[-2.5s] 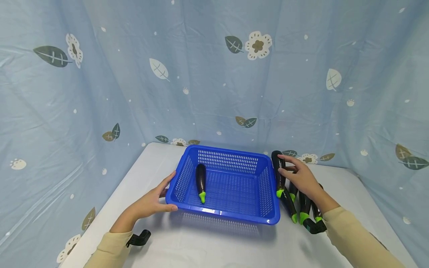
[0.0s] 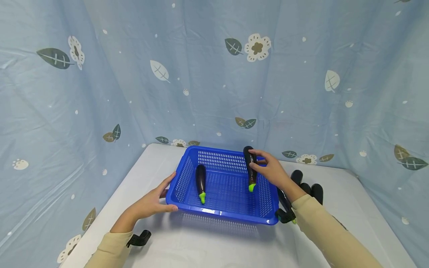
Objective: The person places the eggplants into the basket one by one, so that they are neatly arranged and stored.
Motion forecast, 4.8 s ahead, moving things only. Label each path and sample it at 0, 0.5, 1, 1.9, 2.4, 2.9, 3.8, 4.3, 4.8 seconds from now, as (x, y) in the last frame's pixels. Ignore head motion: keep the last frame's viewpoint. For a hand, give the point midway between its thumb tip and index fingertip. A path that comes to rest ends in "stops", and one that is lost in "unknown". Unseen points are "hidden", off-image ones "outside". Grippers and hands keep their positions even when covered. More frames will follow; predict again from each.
dark purple eggplant with green stem: (251, 167) (244, 169) (238, 170) (229, 172) (224, 175) (219, 176) (216, 181) (213, 183) (211, 186)
right hand: (249, 158) (241, 160) (235, 161) (225, 163) (219, 167) (214, 169) (209, 174) (209, 176) (207, 178)

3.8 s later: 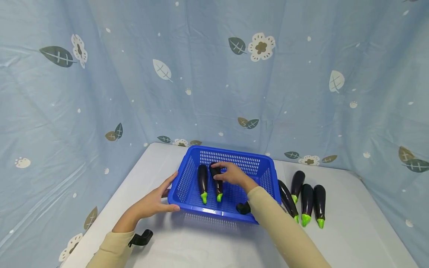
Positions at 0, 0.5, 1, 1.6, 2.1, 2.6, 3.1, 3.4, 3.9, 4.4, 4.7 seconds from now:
right hand: (211, 174) (211, 176) (209, 178) (211, 177) (218, 174) (224, 173) (229, 170) (233, 169) (239, 167) (246, 165) (249, 163)

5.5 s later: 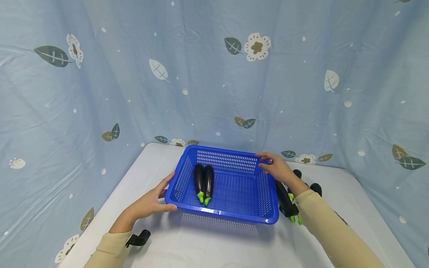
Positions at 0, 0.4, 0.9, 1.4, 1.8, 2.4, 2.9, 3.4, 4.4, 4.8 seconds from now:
right hand: (258, 161) (262, 161) (268, 163) (273, 165) (277, 168) (283, 171) (287, 174) (294, 177) (304, 181) (308, 184)

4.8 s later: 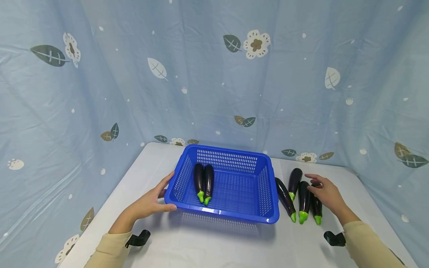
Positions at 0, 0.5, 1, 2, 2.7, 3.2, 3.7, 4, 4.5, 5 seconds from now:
right hand: (309, 183) (316, 186) (318, 188) (317, 192) (318, 192) (318, 192) (321, 190) (321, 189) (320, 189) (318, 187)

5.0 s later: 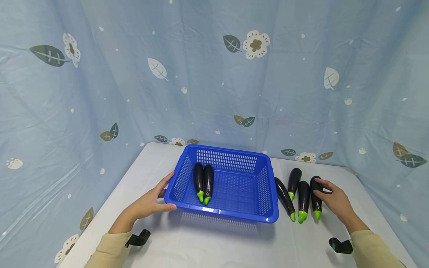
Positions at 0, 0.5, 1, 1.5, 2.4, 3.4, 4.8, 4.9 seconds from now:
dark purple eggplant with green stem: (316, 197) (314, 195) (312, 193) (311, 192) (308, 190) (300, 186) (291, 182) (290, 181)
right hand: (317, 187) (315, 185) (313, 183) (311, 182) (308, 179) (299, 176) (290, 171) (289, 171)

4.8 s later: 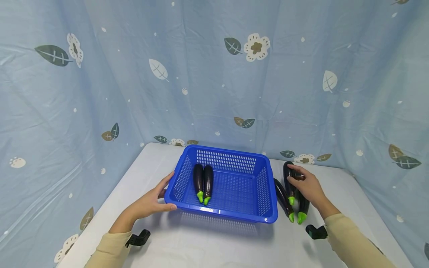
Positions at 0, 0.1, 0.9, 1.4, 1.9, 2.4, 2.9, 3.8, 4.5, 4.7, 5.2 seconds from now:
dark purple eggplant with green stem: (290, 182) (289, 182) (286, 179) (284, 176) (282, 173) (277, 171) (272, 169) (261, 169) (253, 167) (251, 166) (244, 169)
right hand: (289, 172) (288, 172) (285, 169) (283, 166) (281, 163) (276, 161) (270, 159) (260, 158) (251, 156) (248, 156) (241, 158)

